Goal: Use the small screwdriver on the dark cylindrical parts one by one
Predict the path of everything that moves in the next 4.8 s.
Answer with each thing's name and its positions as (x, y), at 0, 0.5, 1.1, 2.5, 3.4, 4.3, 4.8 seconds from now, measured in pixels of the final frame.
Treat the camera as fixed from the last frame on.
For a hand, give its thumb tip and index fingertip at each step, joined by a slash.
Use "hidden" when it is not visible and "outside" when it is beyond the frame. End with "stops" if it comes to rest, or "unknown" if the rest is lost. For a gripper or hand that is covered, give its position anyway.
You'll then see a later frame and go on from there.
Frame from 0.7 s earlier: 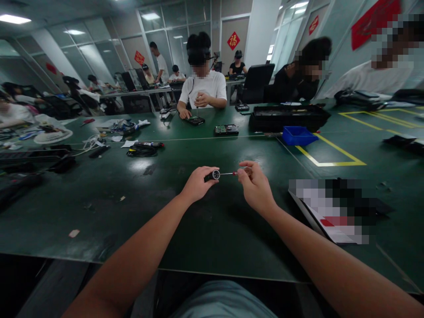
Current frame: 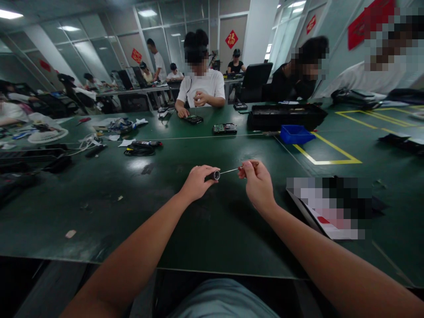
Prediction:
right hand: (246, 161)/(242, 166) (240, 163)/(239, 170) (242, 163)/(241, 165) (238, 164)/(239, 171) (248, 160)/(243, 166) (238, 166)/(236, 169) (246, 159)/(241, 165)

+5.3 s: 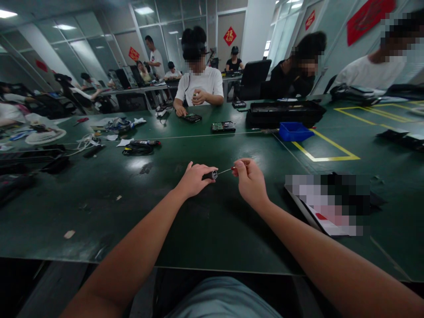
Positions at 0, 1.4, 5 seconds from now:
dark cylindrical part with silver rim: (211, 176) (220, 180) hidden
left hand: (213, 180)/(218, 170) (225, 184)/(222, 181) (33, 194)/(17, 193)

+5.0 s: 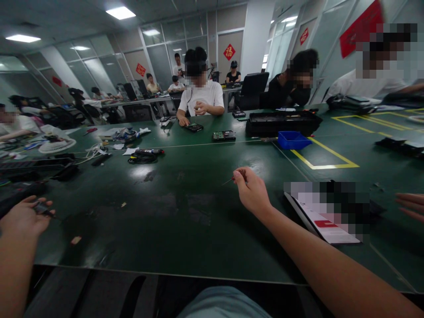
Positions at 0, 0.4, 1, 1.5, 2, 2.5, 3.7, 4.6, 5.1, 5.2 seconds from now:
dark cylindrical part with silver rim: (42, 208) (71, 195) (111, 177) (198, 173) (212, 185) stops
right hand: (236, 172)/(233, 176) (235, 172)/(233, 176) (234, 173)/(233, 177) (235, 173)/(233, 176) (231, 175)/(232, 182) (240, 170)/(237, 172) (228, 178)/(234, 183) (236, 174)/(235, 172) (247, 167)/(243, 172) (245, 167)/(242, 172)

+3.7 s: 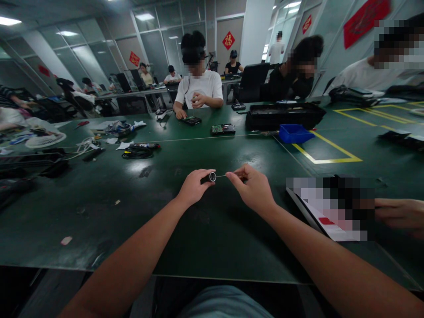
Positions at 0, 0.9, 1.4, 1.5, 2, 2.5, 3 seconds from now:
right hand: (228, 173)/(234, 179) (236, 169)/(235, 167) (248, 161)/(244, 167) (246, 162)/(242, 167) (236, 167)/(234, 170) (239, 167)/(236, 169) (241, 166)/(239, 169)

